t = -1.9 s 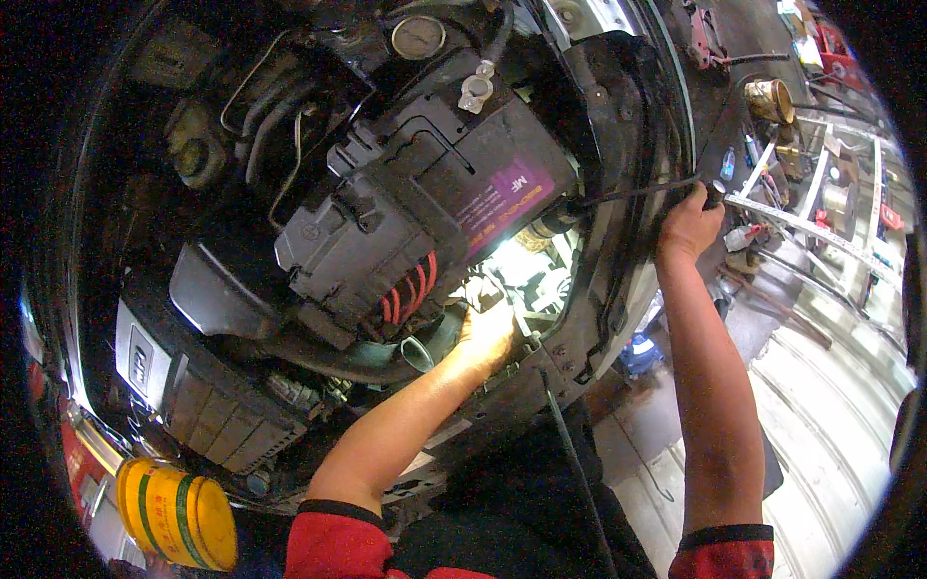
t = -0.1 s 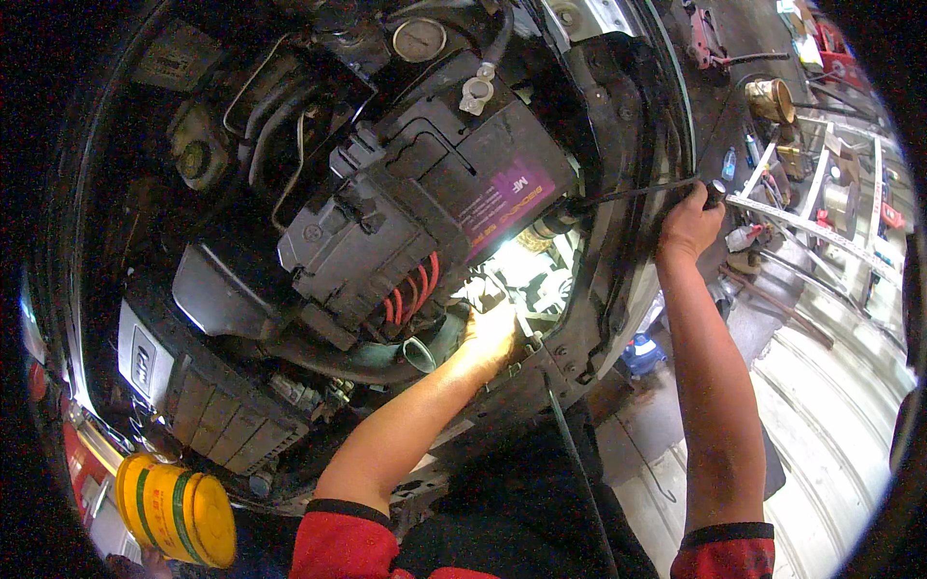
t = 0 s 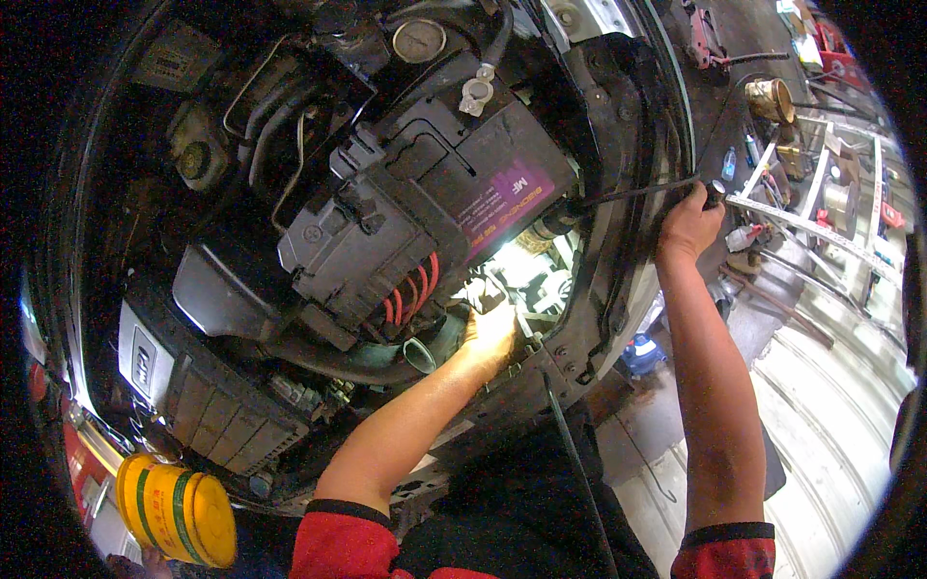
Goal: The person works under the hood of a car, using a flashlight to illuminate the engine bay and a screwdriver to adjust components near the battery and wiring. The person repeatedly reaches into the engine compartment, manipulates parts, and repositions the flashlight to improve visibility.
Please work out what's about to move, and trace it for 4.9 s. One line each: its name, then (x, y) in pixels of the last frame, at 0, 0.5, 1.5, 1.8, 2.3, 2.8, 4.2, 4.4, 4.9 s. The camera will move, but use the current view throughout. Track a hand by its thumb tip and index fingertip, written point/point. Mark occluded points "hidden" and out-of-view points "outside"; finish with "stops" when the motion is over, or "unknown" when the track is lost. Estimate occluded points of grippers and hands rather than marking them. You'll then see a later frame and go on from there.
left hand: (498, 303)/(493, 288) (514, 303)/(504, 290) (511, 316)/(510, 290) (507, 317)/(506, 290) (507, 316)/(508, 291) (501, 314)/(505, 292) (507, 320)/(511, 294) (512, 315)/(511, 288) (504, 319)/(509, 295)

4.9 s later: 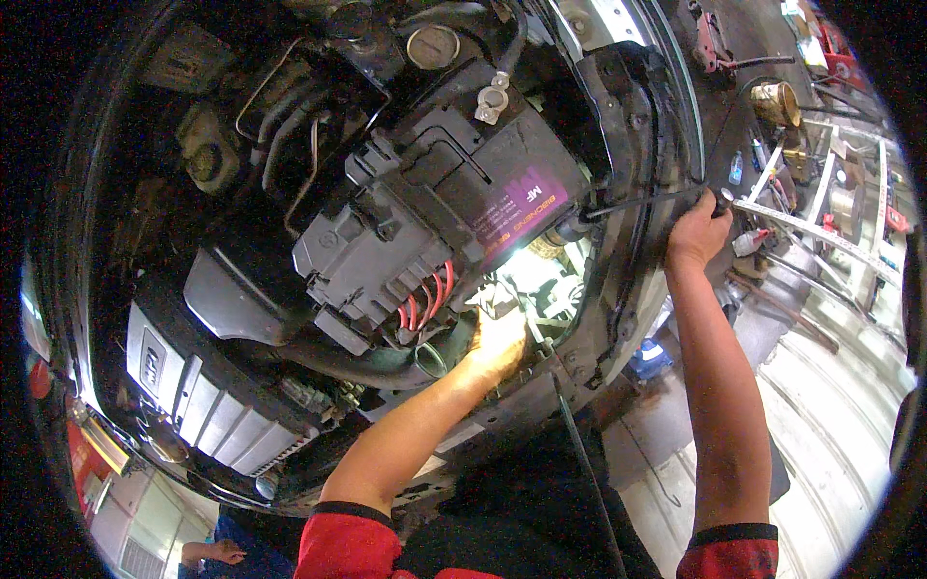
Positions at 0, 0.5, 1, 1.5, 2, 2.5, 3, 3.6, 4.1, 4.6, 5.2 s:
screwdriver with red and black handle: (723, 201) (722, 203) (723, 202) (722, 204) (723, 202) (722, 203) (724, 202) (722, 170) (708, 172) (669, 250) (625, 322)
left hand: (513, 324)/(519, 299) (515, 324)/(516, 298) (517, 319)/(516, 296) (524, 314)/(521, 291) (518, 330)/(518, 300) (513, 335)/(517, 304) (523, 321)/(517, 300) (537, 314)/(520, 315) (458, 423)/(416, 412) (462, 412)/(408, 396) (433, 407)/(382, 384)
right hand: (711, 187)/(715, 201) (708, 188)/(714, 202) (710, 186)/(713, 200) (712, 188)/(715, 200) (710, 187)/(713, 199) (710, 187)/(713, 201) (711, 187)/(713, 200) (708, 162)/(709, 172) (697, 171)/(699, 171) (617, 346)/(618, 343) (615, 338)/(618, 331)

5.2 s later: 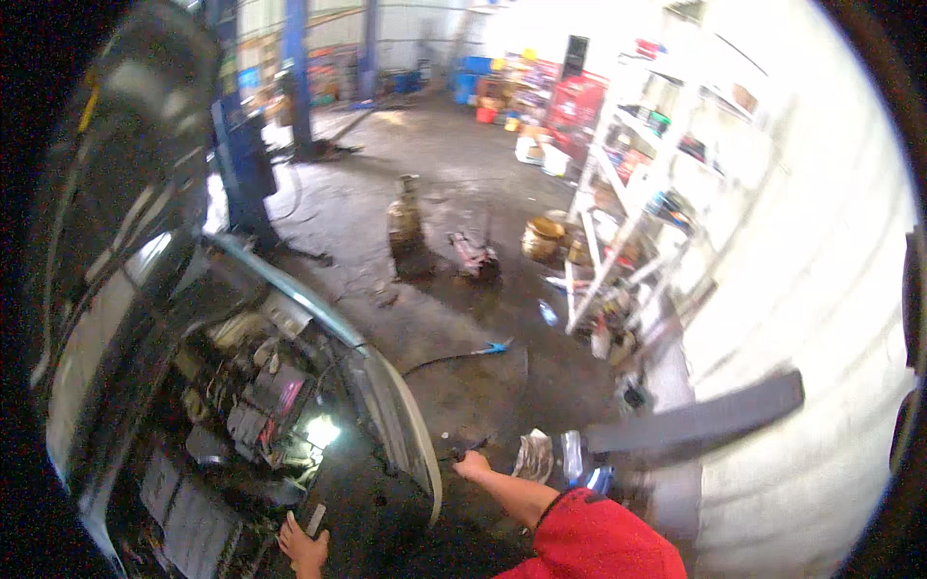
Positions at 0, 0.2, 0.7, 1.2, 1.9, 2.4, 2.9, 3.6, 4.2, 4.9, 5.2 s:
screwdriver with red and black handle: (455, 453) (471, 474) outside outside (576, 448) (623, 466) (623, 502) (577, 455) (461, 433) (341, 276) (348, 265)
left hand: (327, 537)/(286, 515) (317, 529)/(278, 503) (304, 512)/(275, 490) (291, 510)/(263, 490) (537, 451)/(530, 445) (600, 437)/(595, 434) (575, 496)/(572, 504) (545, 497)/(543, 501) (368, 544)/(375, 542) (287, 515)/(275, 516) (295, 513)/(284, 513)
right hand: (453, 465)/(461, 464) (467, 487)/(478, 483) outside outside (606, 451)/(603, 449) (634, 483)/(648, 480) (643, 512)/(652, 503) (599, 443)/(585, 439) (462, 443)/(463, 445) (332, 281)/(345, 273) (343, 280)/(360, 273)

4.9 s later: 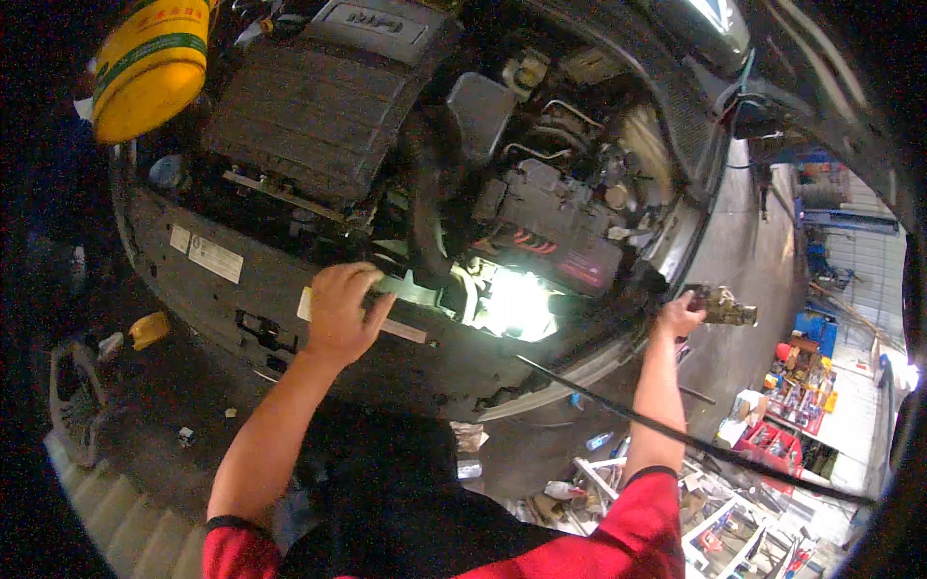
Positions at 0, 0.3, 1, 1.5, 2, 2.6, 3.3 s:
left hand: (384, 294)/(375, 274) (387, 284)/(380, 261) (459, 321)/(472, 324) (444, 347)/(463, 335) (434, 344)/(457, 333) (423, 348)/(435, 345) (418, 350)/(426, 347)
right hand: (691, 290)/(697, 302) (688, 296)/(691, 315) (688, 303)/(688, 322) (688, 302)/(690, 324) (688, 305)/(688, 325) (690, 305)/(690, 321) (690, 301)/(690, 315)

